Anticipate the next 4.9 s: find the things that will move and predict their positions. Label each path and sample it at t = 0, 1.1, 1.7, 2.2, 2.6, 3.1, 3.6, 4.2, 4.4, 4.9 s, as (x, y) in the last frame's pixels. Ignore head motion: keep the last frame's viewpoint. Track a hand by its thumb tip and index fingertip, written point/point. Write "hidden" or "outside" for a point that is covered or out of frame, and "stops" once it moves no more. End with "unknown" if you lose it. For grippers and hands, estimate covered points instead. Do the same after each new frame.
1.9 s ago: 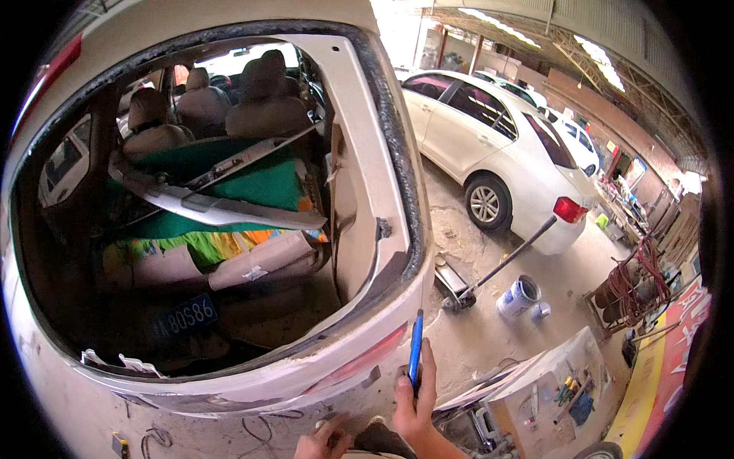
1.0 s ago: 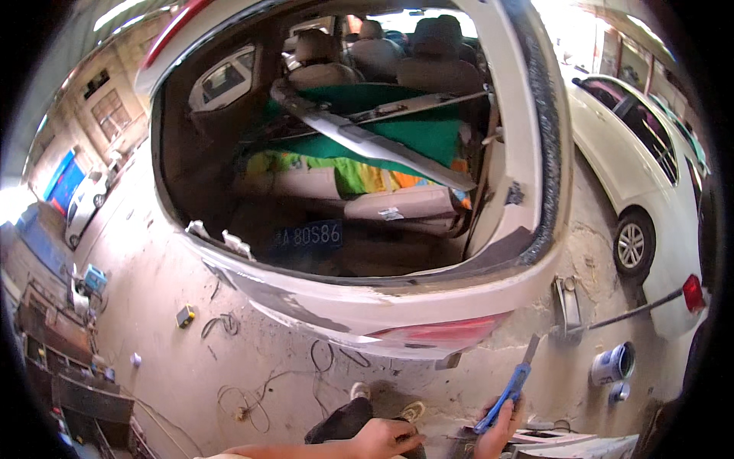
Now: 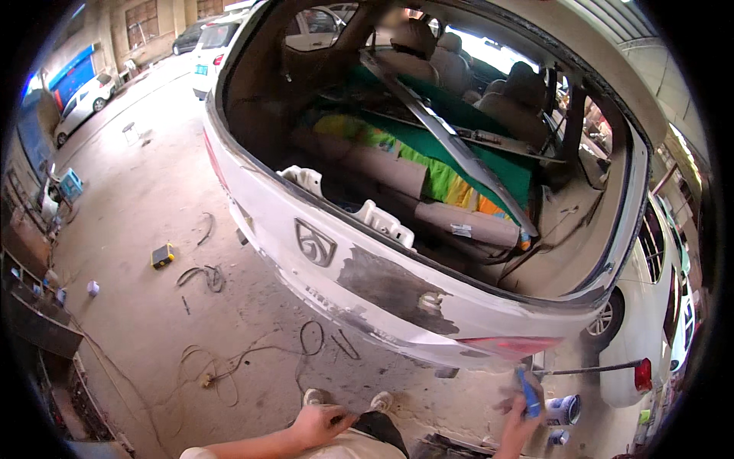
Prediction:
blue utility knife: (528, 390) (584, 272) (580, 273) (566, 263) (567, 261) (566, 260) (564, 258) (583, 241) (588, 254) (579, 261)
left hand: (356, 421)/(344, 421) (410, 410)/(399, 414) (437, 403)/(426, 408) (452, 406)/(443, 411) (446, 399)/(438, 402) (490, 379)/(483, 379) (480, 386)/(473, 388) (526, 343)/(515, 348) (540, 314)/(526, 315) (525, 318)/(521, 319)
right hand: (515, 394)/(524, 379) (594, 259)/(580, 262) (602, 256)/(578, 258) (566, 238)/(565, 263) (570, 237)/(566, 263) (565, 241)/(564, 265) (564, 237)/(563, 260) (602, 218)/(584, 241) (607, 235)/(588, 254) (587, 242)/(574, 263)

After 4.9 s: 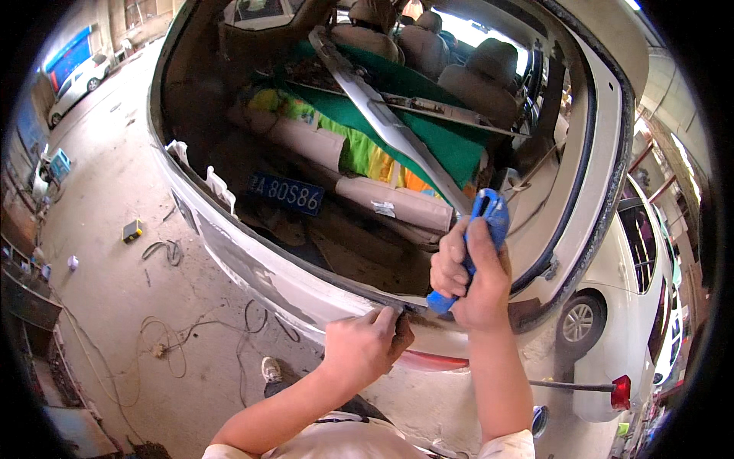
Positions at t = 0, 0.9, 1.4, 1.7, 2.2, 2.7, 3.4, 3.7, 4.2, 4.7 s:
blue utility knife: (468, 252) (422, 234) (432, 240) (432, 249) (420, 241) (402, 240) (407, 243) (417, 241) (406, 243) (405, 244)
black rubber sealant strip: (404, 314) (397, 316) (394, 318) (387, 322) (381, 327) (374, 325) (366, 325) (371, 326) (356, 319) (370, 318)
left hand: (399, 326)/(390, 326) (398, 327)/(384, 330) (396, 332)/(384, 328) (396, 327)/(387, 329) (387, 333)/(376, 341) (380, 330)/(371, 340) (369, 329)/(358, 345) (370, 339)/(360, 353) (354, 327)/(342, 334) (382, 322)/(366, 329)
right hand: (483, 219)/(461, 256) (432, 189)/(422, 231) (442, 197)/(431, 237) (442, 210)/(436, 248) (433, 201)/(422, 240) (410, 200)/(403, 240) (417, 201)/(406, 239) (435, 199)/(415, 237) (407, 201)/(396, 243) (410, 203)/(400, 241)

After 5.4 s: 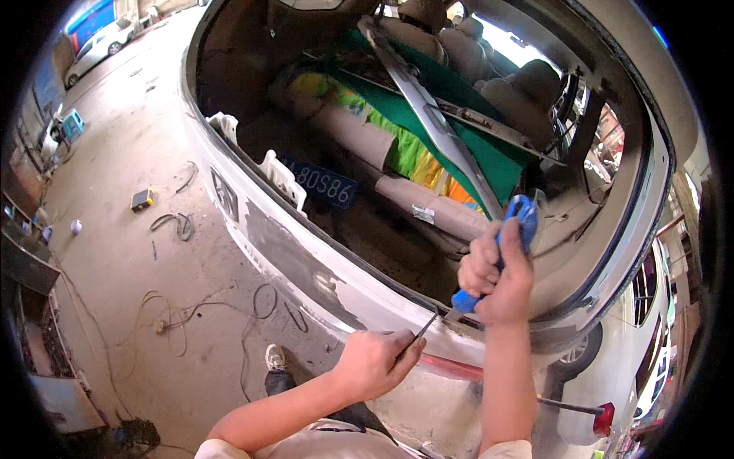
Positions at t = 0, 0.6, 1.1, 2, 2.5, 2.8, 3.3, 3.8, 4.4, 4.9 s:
blue utility knife: (494, 255) (483, 250) (468, 241) (454, 249) (469, 249) (457, 236) (441, 243) (447, 205) (417, 213) (417, 217)
black rubber sealant strip: (420, 333) (407, 331) (396, 337) (392, 334) (381, 335) (376, 336) (366, 337) (345, 336) (325, 341) (323, 348)
left hand: (421, 345)/(402, 355) (402, 354)/(383, 366) (387, 367)/(364, 379) (380, 371)/(359, 382) (365, 376)/(347, 385) (352, 383)/(334, 395) (339, 380)/(321, 392) (313, 387)/(295, 402) (289, 402)/(273, 414) (288, 413)/(270, 425)
right hand: (517, 218)/(497, 255) (503, 210)/(482, 244) (492, 201)/(472, 239) (473, 211)/(455, 245) (488, 205)/(469, 248) (480, 192)/(457, 228) (450, 201)/(437, 243) (463, 153)/(445, 201) (428, 162)/(421, 210) (438, 170)/(420, 209)

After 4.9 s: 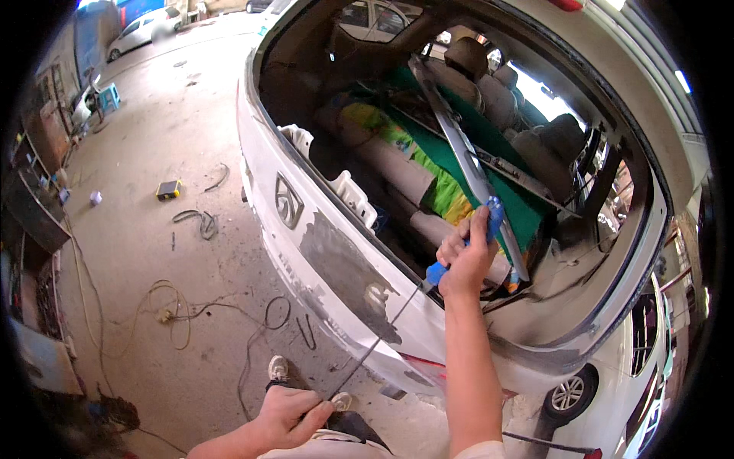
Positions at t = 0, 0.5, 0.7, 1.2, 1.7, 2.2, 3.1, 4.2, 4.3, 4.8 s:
blue utility knife: (464, 244) (463, 248) (464, 250) (465, 252) (461, 241) (447, 234) (454, 227) (430, 217) stops
black rubber sealant strip: (372, 348) (366, 315) (405, 323) (411, 287) (412, 308) (409, 307) (224, 337) (214, 349) stops
left hand: (330, 406)/(307, 417) (346, 362)/(331, 369) (387, 335)/(371, 329) (420, 297)/(409, 295) (411, 306)/(401, 313) (385, 312)/(376, 320) (227, 327)/(219, 320) (306, 356)/(305, 350) (305, 353)/(304, 347) (394, 298)/(379, 296)
right hand: (486, 209)/(467, 238) (476, 214)/(460, 244) (479, 221)/(462, 251) (474, 220)/(465, 249) (462, 209)/(463, 229) (451, 199)/(455, 232) (455, 192)/(458, 223) (430, 177)/(434, 212) (435, 176)/(437, 212) (426, 184)/(432, 218)

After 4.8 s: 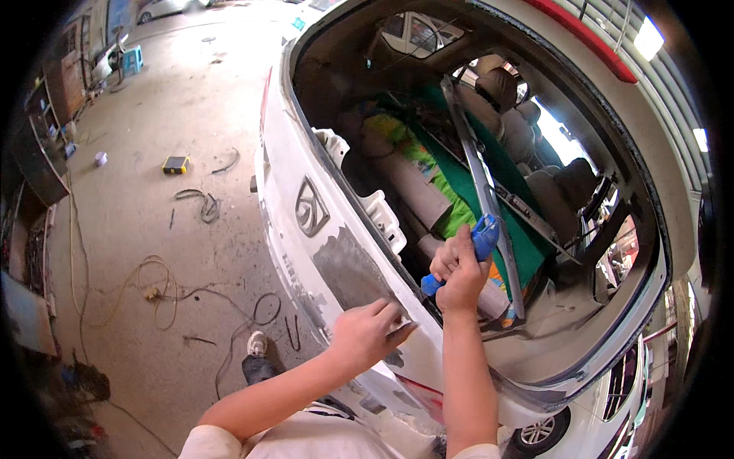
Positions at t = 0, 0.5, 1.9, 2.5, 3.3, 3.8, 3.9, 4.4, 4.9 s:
blue utility knife: (460, 256) (459, 255) (461, 247) (460, 235) (445, 223) (441, 236) (438, 230) (438, 224) (432, 224)
black rubber sealant strip: hidden (416, 299) (406, 299) (401, 299) (387, 293) (384, 292) (382, 288) (367, 283) (394, 269)
left hand: (407, 327)/(392, 322) (420, 311)/(406, 304) (409, 310)/(398, 308) (399, 314)/(391, 312) (380, 314)/(370, 313) (378, 308)/(364, 310) (374, 311)/(360, 313) (350, 303)/(340, 305) (403, 304)/(382, 275)
right hand: (463, 224)/(462, 258) (461, 224)/(461, 256) (468, 216)/(465, 248) (465, 205)/(461, 232) (454, 192)/(448, 225) (449, 206)/(449, 239) (445, 200)/(444, 232) (449, 193)/(442, 224) (440, 192)/(434, 227)

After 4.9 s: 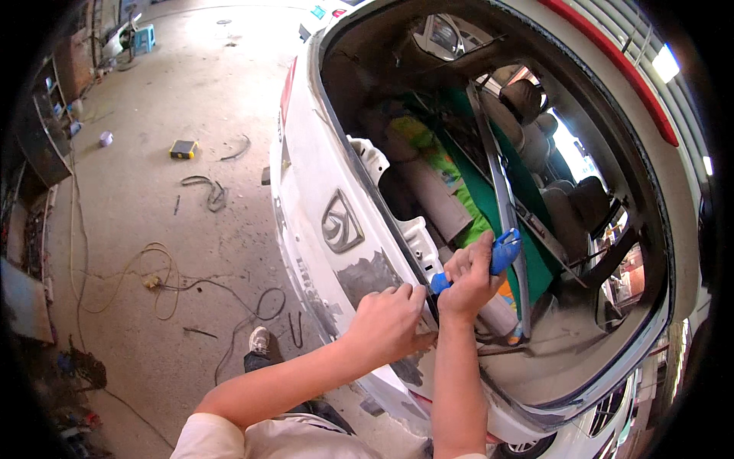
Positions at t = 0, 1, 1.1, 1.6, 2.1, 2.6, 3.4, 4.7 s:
black rubber sealant strip: (428, 298) (410, 293) (411, 291) (411, 293) (404, 295) stops
left hand: (433, 333)/(415, 303) (422, 302)/(404, 297) (416, 299)/(402, 296) (412, 300)/(402, 299) (408, 300)/(399, 301) (405, 301)/(395, 303) (396, 300)/(384, 303) (394, 309)/(384, 310)
right hand: (486, 231)/(476, 265) (473, 228)/(456, 262) (471, 228)/(455, 262) (488, 225)/(472, 259) (484, 226)/(469, 261) (491, 226)/(475, 260) (497, 225)/(477, 256) (499, 229)/(477, 257)

